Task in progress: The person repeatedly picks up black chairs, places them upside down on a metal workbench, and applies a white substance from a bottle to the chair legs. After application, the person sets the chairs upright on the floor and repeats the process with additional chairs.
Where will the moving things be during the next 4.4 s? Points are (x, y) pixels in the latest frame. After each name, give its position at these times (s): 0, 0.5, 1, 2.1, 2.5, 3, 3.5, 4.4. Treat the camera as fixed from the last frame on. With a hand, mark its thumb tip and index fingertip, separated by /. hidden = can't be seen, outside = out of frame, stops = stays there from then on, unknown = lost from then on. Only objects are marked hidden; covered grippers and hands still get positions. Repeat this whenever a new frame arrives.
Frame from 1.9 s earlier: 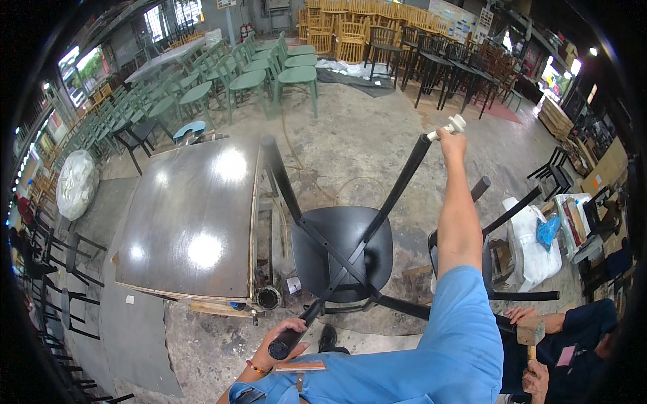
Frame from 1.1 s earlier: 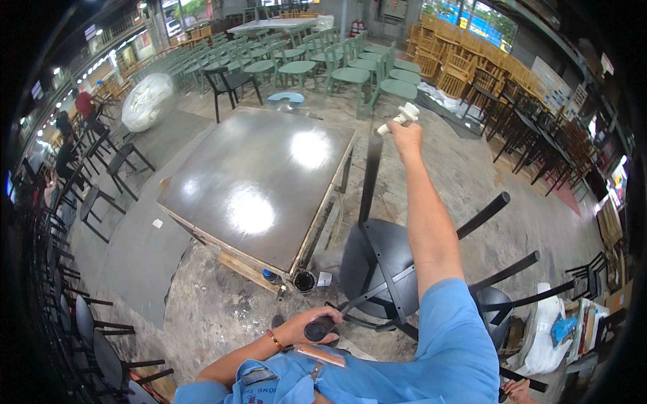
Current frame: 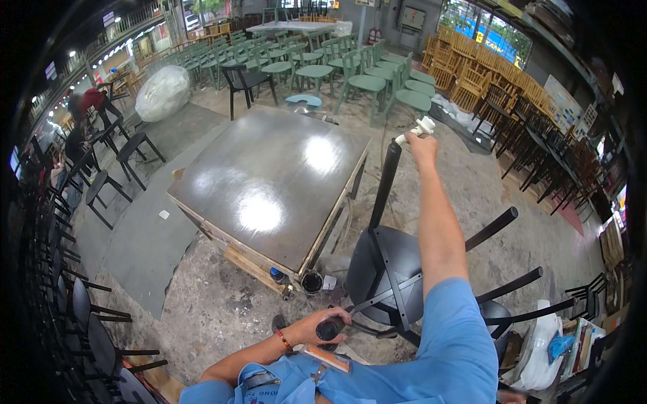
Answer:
white spray gun with bottle: (419, 130) (415, 131) (440, 72) (316, 281) (311, 283) (318, 289) hidden hidden
black wooden chair: (391, 276) (388, 276) (378, 278) (336, 276) stops
left hand: (344, 339)/(347, 324) (346, 338)/(348, 324) (340, 335)/(347, 312) (185, 344)/(185, 338) (191, 332)/(192, 327) (167, 325)/(168, 323) (125, 296)/(128, 300) (99, 257)/(101, 259)
right hand: (407, 134)/(410, 137) (403, 137)/(406, 139) (424, 78)/(432, 76) (312, 282)/(323, 279) (317, 279)/(321, 275) (321, 271)/(325, 271) (192, 218)/(197, 214) (119, 186)/(121, 187)

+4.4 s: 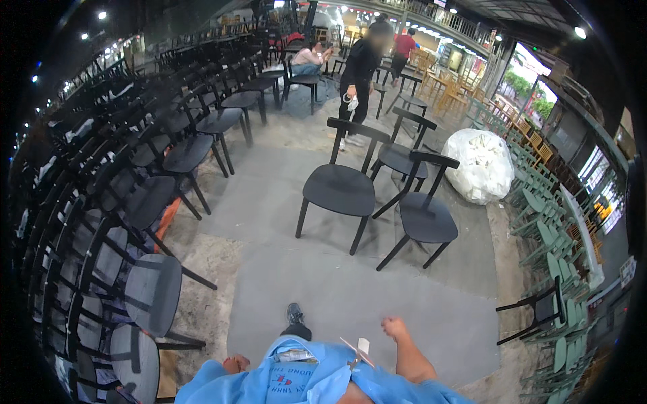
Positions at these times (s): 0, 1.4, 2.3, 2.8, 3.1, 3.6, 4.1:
black wooden chair: (340, 190) (336, 176) (349, 221) hidden hidden hidden hidden
left hand: (245, 368)/(245, 369) (316, 149)/(307, 158) (397, 164)/(403, 146) unknown
right hand: (381, 320)/(380, 321) (377, 141)/(380, 147) (430, 258)/(445, 264) outside unknown

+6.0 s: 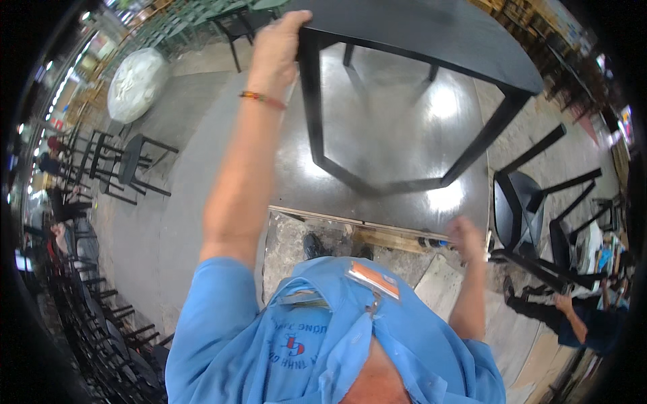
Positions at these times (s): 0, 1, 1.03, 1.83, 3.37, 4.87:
black wooden chair: (519, 212) (519, 212) (519, 212) (519, 212) (519, 212) (557, 222)
black wooden chair: (420, 35) (382, 38) (375, 35) (398, 1) (379, 19) (379, 19)
left hand: (301, 13)/(305, 17) (284, 11)/(294, 11) (283, 9)/(293, 9) outside (248, 142)/(245, 146) (590, 214)/(589, 202)
right hand: (460, 217)/(452, 221) (451, 154)/(457, 156) (451, 153)/(455, 159) (406, 139)/(412, 142) (436, 254)/(450, 252) (595, 226)/(594, 227)

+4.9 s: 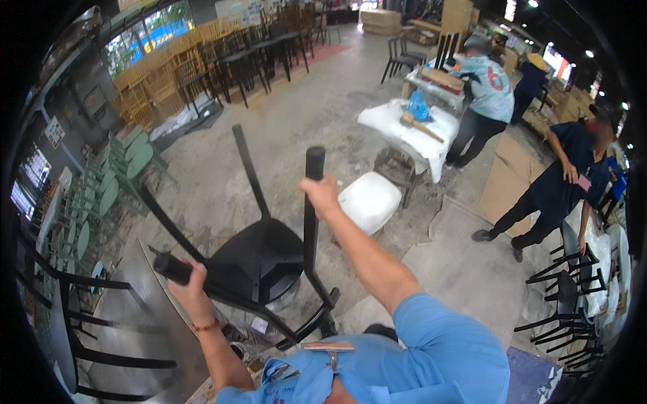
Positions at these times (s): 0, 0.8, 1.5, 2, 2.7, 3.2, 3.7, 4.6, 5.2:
black wooden chair: (260, 264) (371, 172) (378, 189) (347, 205) stops
black wooden chair: (63, 338) (63, 338) (63, 338) (63, 338) (71, 337) (76, 352) outside outside (237, 308)
left hand: (200, 267)/(187, 260) (377, 159)/(372, 158) (372, 284)/(358, 269) outside unknown
right hand: (303, 183)/(308, 182) (418, 120)/(419, 119) (427, 201)/(429, 201) (177, 370)/(178, 360) (76, 336)/(77, 331) (91, 369)/(90, 354) unknown

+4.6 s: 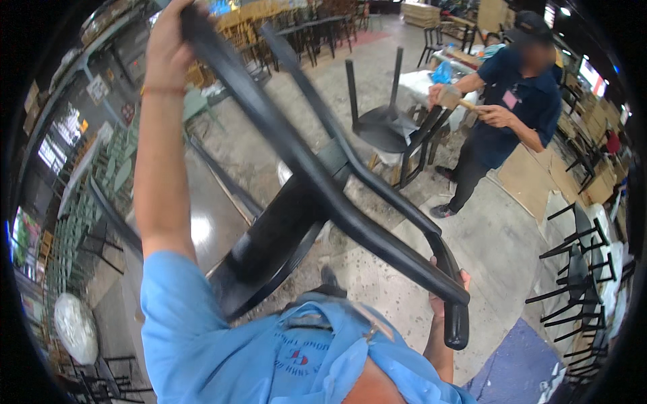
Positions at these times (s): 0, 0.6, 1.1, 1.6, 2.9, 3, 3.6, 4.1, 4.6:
white spray gun with bottle: (266, 244) (266, 244) (266, 244) hidden (284, 245) (301, 247) (302, 137) (278, 150) (282, 148)
black wooden chair: (278, 232) (306, 143) (311, 153) (305, 163) (295, 167) (295, 167) (295, 167) (285, 168) (286, 169)
left hand: outside/(200, 3) (306, 93)/(303, 89) (294, 180)/(289, 166) (294, 204)/(287, 188) (287, 246)/(278, 250) (301, 246)/(291, 251) (287, 187)/(269, 181) (293, 180)/(280, 175) (295, 180)/(280, 174)
right hand: (468, 270)/(444, 253) (410, 232)/(415, 235) (383, 186)/(384, 181) (369, 146)/(372, 145) (350, 236)/(343, 225) (337, 237)/(325, 224) (288, 153)/(285, 142) (268, 163)/(267, 154) (272, 164)/(270, 155)

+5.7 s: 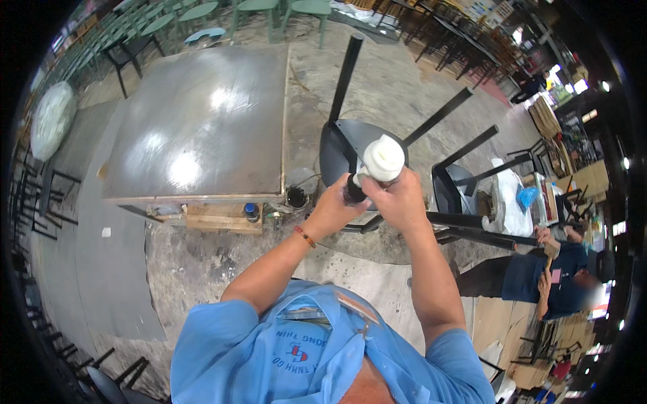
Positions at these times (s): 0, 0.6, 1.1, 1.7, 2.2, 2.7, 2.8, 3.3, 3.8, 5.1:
white spray gun with bottle: (378, 165) (527, 254) (507, 221) (499, 219) (509, 227) (513, 196) (516, 155) (479, 76) (478, 81) (349, 17)
black wooden chair: (356, 158) (375, 163) (376, 166) (378, 163) (376, 163) (375, 158) (374, 156) (381, 151) (380, 150) (370, 152)
left hand: (367, 204)/(359, 185) (358, 203)/(353, 188) (355, 201)/(350, 187) (356, 201)/(351, 188) (353, 205)/(349, 188) (354, 215)/(350, 196) (351, 217)/(346, 197) (354, 217)/(343, 198) (356, 214)/(344, 198) (360, 211)/(352, 198)
right hand: (365, 181)/(367, 166) (517, 246)/(519, 242) (497, 218)/(497, 219) (487, 218)/(492, 217) (496, 223)/(500, 221) (503, 194)/(505, 194) (502, 155)/(502, 157) (472, 77)/(475, 82) (468, 81)/(472, 84) (344, 24)/(349, 24)

